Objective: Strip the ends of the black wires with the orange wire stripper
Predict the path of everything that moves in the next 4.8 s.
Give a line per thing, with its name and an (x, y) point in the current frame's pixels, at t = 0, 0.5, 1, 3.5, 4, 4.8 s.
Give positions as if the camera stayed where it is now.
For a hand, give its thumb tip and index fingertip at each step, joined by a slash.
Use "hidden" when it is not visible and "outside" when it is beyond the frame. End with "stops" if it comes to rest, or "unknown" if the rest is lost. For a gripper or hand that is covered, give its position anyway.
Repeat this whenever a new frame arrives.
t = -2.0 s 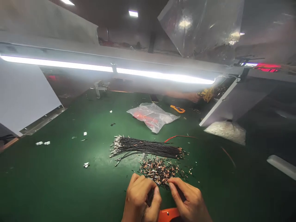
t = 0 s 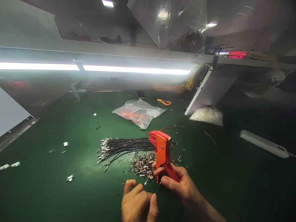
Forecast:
orange wire stripper: (162, 157) (165, 163) (170, 162) (152, 167) (156, 170) (165, 181)
single black wire: (156, 191) (163, 199) hidden (165, 194) (149, 195) (112, 195)
left hand: (149, 193)/(155, 208) (157, 202)/(159, 210) (132, 184)/(139, 184) unknown
right hand: (163, 179)/(156, 176) (167, 189)/(165, 198) (173, 197)/(172, 193) (156, 209)/(154, 191) (168, 214)/(151, 182) (181, 221)/(153, 194)

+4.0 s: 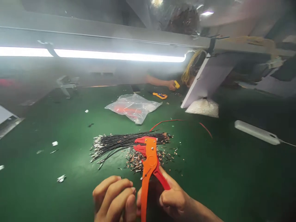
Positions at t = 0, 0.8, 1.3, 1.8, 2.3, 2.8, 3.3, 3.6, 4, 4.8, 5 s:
orange wire stripper: (150, 165) (157, 177) (159, 160) (161, 164) (159, 163) (158, 162) (158, 164) (159, 161) (149, 176) (154, 173) (151, 179)
single black wire: (141, 192) (97, 199) (126, 203) (116, 207) (122, 203) (116, 203) (113, 196) (97, 200) (116, 201) (122, 197) (123, 202)
right hand: (161, 211)/(143, 178) (175, 216)/(146, 191) (171, 190)/(147, 164) (168, 194)/(145, 170) (165, 189)/(143, 163) (163, 187)/(142, 163) (163, 193)/(138, 168) (166, 193)/(146, 169) (158, 218)/(138, 190) (155, 205)/(140, 178) (154, 214)/(136, 187)

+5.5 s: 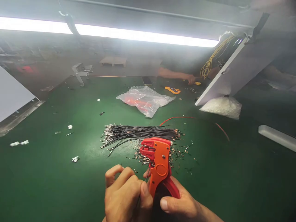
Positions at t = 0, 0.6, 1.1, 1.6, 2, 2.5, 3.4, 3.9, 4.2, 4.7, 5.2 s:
orange wire stripper: (160, 171) (160, 170) (178, 155) (183, 153) (174, 158) (171, 162) (171, 160) (172, 158) (171, 158) stops
single black wire: (140, 195) (141, 198) (144, 195) (131, 193) (139, 190) (135, 188) (130, 184) (125, 188) (125, 186) (125, 188) (126, 190)
left hand: (139, 180)/(144, 204) (138, 183)/(144, 207) (143, 180)/(147, 202) (137, 173)/(138, 194) (142, 173)/(144, 193) (141, 171)/(143, 188) (139, 168)/(147, 175) (138, 168)/(145, 178) (139, 166)/(144, 178) (138, 165)/(140, 181) (138, 165)/(140, 183)
right hand: (165, 209)/(149, 180) (164, 206)/(148, 178) (179, 181)/(163, 151) (181, 177)/(165, 149) (179, 189)/(157, 164) (178, 193)/(154, 167) (176, 191)/(154, 157) (176, 187)/(159, 151) (177, 187)/(158, 155) (175, 188)/(157, 154) (176, 188)/(157, 153)

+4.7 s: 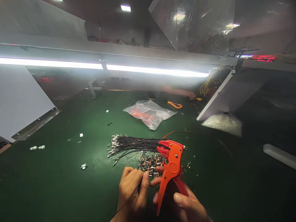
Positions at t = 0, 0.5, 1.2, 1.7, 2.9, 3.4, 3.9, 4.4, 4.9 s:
orange wire stripper: (173, 169) (172, 169) (169, 171) (170, 172) (170, 184) (168, 181) (164, 181) (166, 182) (166, 185)
single black wire: (132, 195) (132, 196) (134, 196) (131, 193) (132, 201) (130, 203) (129, 204) (134, 207) (136, 207)
left hand: (143, 174)/(145, 189) (144, 173)/(145, 191) (144, 174)/(147, 191) (143, 173)/(149, 183) (143, 182)/(148, 206) (143, 183)/(148, 212) (141, 183)/(148, 211) (145, 186)/(151, 211) (144, 187)/(148, 210)
right hand: (177, 196)/(161, 165) (177, 196)/(161, 164) (173, 199)/(154, 173) (173, 198)/(155, 171) (172, 215)/(155, 185) (170, 212)/(155, 185) (164, 213)/(149, 188) (162, 210)/(153, 193) (160, 207)/(157, 207)

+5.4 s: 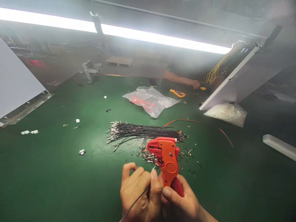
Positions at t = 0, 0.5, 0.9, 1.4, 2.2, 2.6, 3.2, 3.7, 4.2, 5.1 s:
orange wire stripper: (170, 168) (174, 163) (182, 155) (184, 153) (167, 179) (171, 177) (169, 179) (167, 179) (166, 179) (168, 178)
single black wire: (140, 197) (128, 186) (134, 185) (143, 173) (131, 145) (126, 146) (129, 146) (130, 144) (115, 145) (118, 145)
left hand: (147, 173)/(151, 198) (146, 167)/(154, 190) (159, 173)/(162, 196) (164, 175)/(165, 179) (140, 147)/(139, 150) (137, 145)/(136, 146) (141, 146)/(139, 151) (143, 148)/(143, 156) (143, 147)/(143, 156) (144, 149)/(143, 160)
right hand: (166, 188)/(165, 196) (176, 187)/(161, 179) (175, 175)/(168, 164) (175, 173)/(170, 162) outside/(151, 196) (168, 220)/(156, 191) (166, 218)/(153, 197) (167, 218)/(156, 206) (167, 217)/(156, 202) (166, 216)/(161, 203)

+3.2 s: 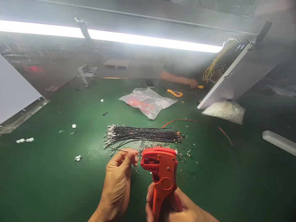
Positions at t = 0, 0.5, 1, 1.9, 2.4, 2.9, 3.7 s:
orange wire stripper: (165, 184) (163, 184) (163, 184) (165, 182) (163, 182) (161, 182) (160, 189)
single black wire: (123, 151) (124, 149) (108, 152) (111, 152) (112, 152) (103, 151) (105, 149)
left hand: (135, 151)/(134, 155) (137, 153)/(138, 161) (136, 152)/(137, 162) (137, 154)/(138, 165) (136, 155)/(137, 167) (131, 154)/(130, 170) (131, 154)/(125, 175)
right hand: outside/(149, 203) outside/(153, 213) outside/(152, 209) outside/(158, 209) (165, 218)/(156, 209) outside/(148, 202) outside/(150, 214)

